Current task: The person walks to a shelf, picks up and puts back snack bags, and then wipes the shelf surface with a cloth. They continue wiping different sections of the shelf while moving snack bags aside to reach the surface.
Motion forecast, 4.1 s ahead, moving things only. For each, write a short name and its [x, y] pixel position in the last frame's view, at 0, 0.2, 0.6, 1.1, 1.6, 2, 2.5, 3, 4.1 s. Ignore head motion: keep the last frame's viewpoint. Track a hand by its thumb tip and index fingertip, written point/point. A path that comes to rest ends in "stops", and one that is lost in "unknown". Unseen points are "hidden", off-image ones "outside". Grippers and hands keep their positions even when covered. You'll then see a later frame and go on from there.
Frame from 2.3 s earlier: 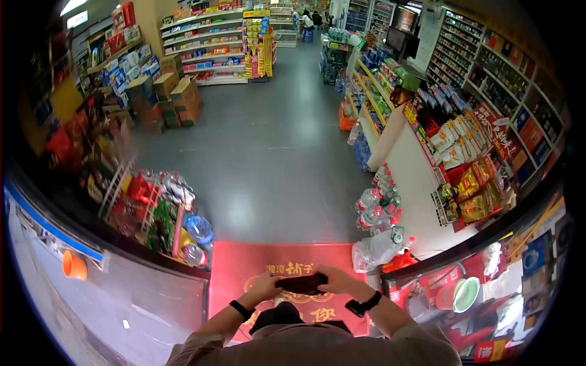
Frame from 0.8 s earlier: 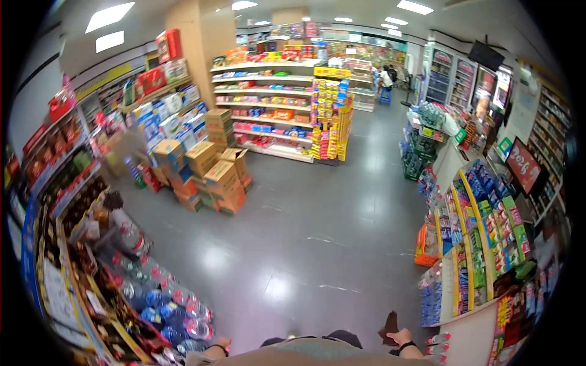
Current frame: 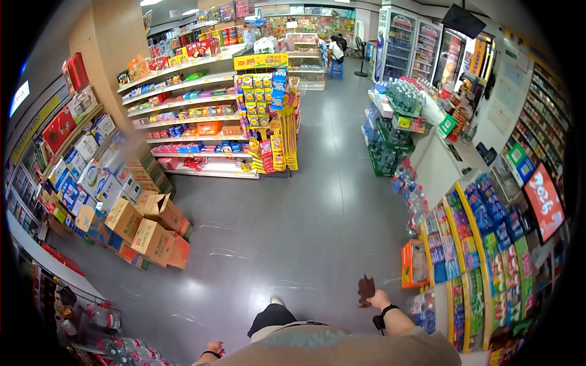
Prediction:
brown cloth: [366, 291] [359, 248] [356, 251] [368, 186] [365, 133] [357, 108] [348, 86] [337, 76] [316, 69]
left hand: [223, 340]/[224, 344] [223, 310]/[224, 315] [258, 196]/[256, 200] [283, 164]/[282, 168] [304, 140]/[302, 144] [308, 108]/[305, 111] [308, 102]/[307, 106] [305, 96]/[306, 99] [312, 80]/[314, 80]
right hand: [368, 302]/[374, 296] [364, 259]/[370, 256] [358, 250]/[361, 250] [367, 186]/[371, 189] [368, 133]/[371, 135] [364, 111]/[367, 114] [345, 84]/[347, 85] [337, 75]/[339, 76] [319, 66]/[318, 67]

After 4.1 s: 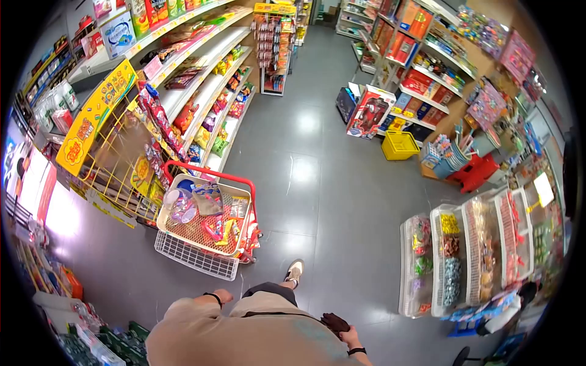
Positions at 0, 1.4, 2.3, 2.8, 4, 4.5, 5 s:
brown cloth: [335, 324] [396, 176] [389, 134] [383, 119] [373, 107] hidden hidden
left hand: [234, 299]/[227, 303] [313, 224]/[314, 230] [315, 119]/[314, 124] [335, 117]/[335, 122] [330, 133]/[334, 138] [341, 141]/[345, 146] [345, 135]/[350, 140]
right hand: [340, 334]/[348, 328] [400, 175]/[397, 176] [394, 132]/[394, 133] [385, 118]/[383, 121] [376, 106]/[374, 107] [377, 107]/[375, 108] [381, 112]/[379, 114]

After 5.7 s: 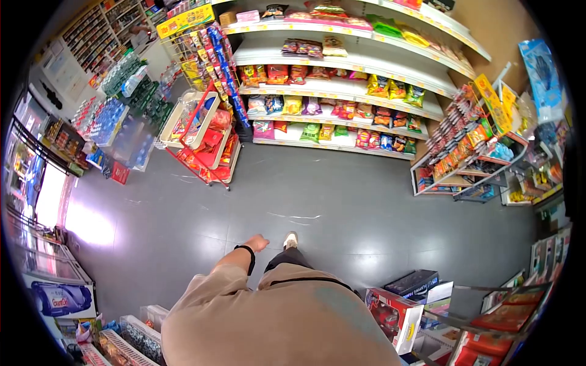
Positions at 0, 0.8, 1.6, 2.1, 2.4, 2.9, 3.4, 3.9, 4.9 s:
brown cloth: hidden hidden [373, 239] [368, 255] [361, 257] [361, 270] [382, 247] [381, 198] [361, 78]
left hand: [268, 242]/[262, 247] [246, 222]/[244, 229] [241, 232]/[240, 240] [246, 226]/[243, 235] [245, 227]/[241, 234] [251, 218]/[247, 225] [260, 215]/[257, 221] [294, 195]/[288, 200] [351, 97]/[350, 70]
right hand: [370, 327]/[371, 324] [376, 284]/[379, 283] [380, 245]/[384, 243] [370, 258]/[375, 258] [366, 258]/[371, 259] [365, 269]/[370, 270] [386, 245]/[388, 248] [395, 254]/[396, 255] [367, 82]/[364, 75]

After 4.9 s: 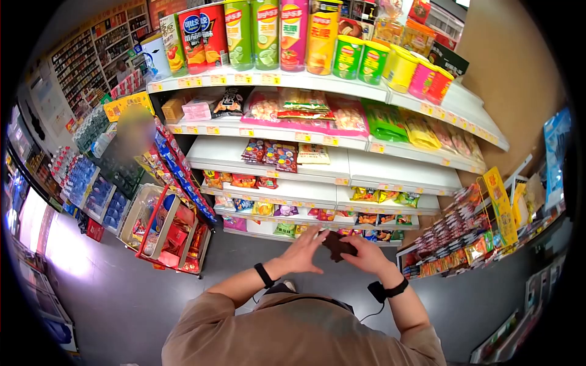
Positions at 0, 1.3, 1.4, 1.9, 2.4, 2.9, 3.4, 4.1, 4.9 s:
brown cloth: [339, 246] [226, 261] [227, 258] [236, 252] [249, 253] [255, 265] [263, 277] [263, 274] [266, 257]
pair of rice cracker bags: [305, 104] [301, 105] [301, 104] [324, 129] [373, 199] [377, 170] [369, 165] [369, 165] [381, 164]
left hand: [321, 268]/[325, 229] [228, 264]/[220, 258] [229, 261]/[220, 256] [237, 256]/[230, 250] [250, 257]/[244, 251] [256, 267]/[250, 261] [262, 279]/[255, 275] [264, 276]/[256, 273] [266, 260]/[256, 254]
right hand: [345, 256]/[344, 240] [310, 101]/[316, 109] [313, 101]/[314, 106] [353, 143]/[347, 131] [394, 214]/[390, 203] [393, 174]/[390, 171] [385, 161]/[384, 159] [381, 159]/[385, 149] [346, 163]/[353, 149]

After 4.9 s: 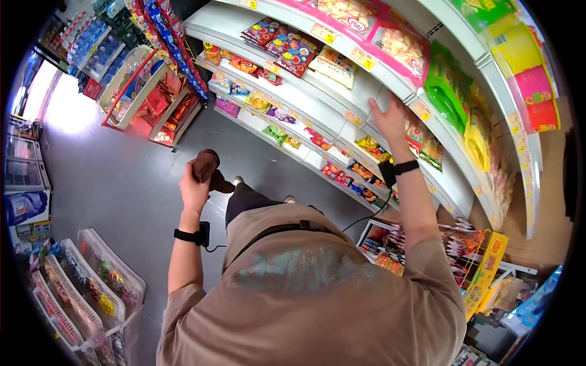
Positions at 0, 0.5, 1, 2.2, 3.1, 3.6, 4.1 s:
brown cloth: [210, 169] [174, 130] [182, 119] [202, 113] [239, 43] stops
cream snack bag: [333, 67] [332, 67] [399, 129] [448, 170] stops
bunch of dark red snack packets: [282, 45] [282, 45] [282, 45] [282, 45] [273, 50] [268, 47] [267, 45]
left hand: [208, 172]/[199, 160] [173, 133]/[166, 121] [178, 124]/[175, 110] [197, 98]/[205, 97] [259, 11]/[264, 19] [258, 12]/[263, 20] [251, 9]/[260, 16]
right hand: [372, 101]/[390, 90] [338, 61]/[357, 56] [416, 130]/[419, 126] [394, 132]/[401, 130] [286, 29]/[303, 31] unknown

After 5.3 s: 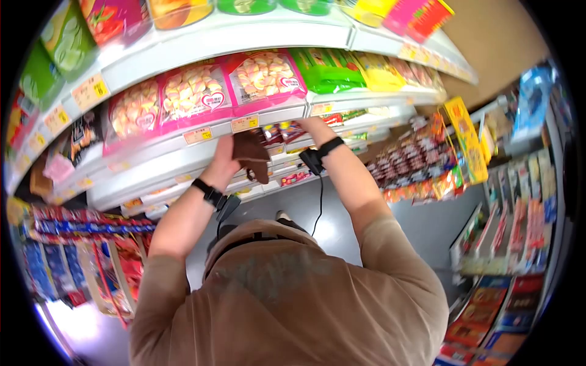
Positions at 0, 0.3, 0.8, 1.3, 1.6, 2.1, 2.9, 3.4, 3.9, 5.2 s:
brown cloth: [251, 154] [315, 134] [310, 148] [190, 228] [149, 251] [155, 219] [257, 108] [267, 95] [213, 99] [197, 98]
bunch of dark red snack packets: [281, 133] [340, 120] [347, 122] [346, 105] [308, 125] [308, 125] hidden hidden hidden hidden
left hand: [236, 120]/[248, 125] [306, 103]/[313, 106] [312, 122]/[311, 119] [183, 215]/[190, 207] [140, 243]/[149, 237] [151, 233]/[159, 223] [155, 243]/[152, 235] [162, 299]/[164, 295] [173, 292]/[176, 289] [178, 306]/[182, 303]

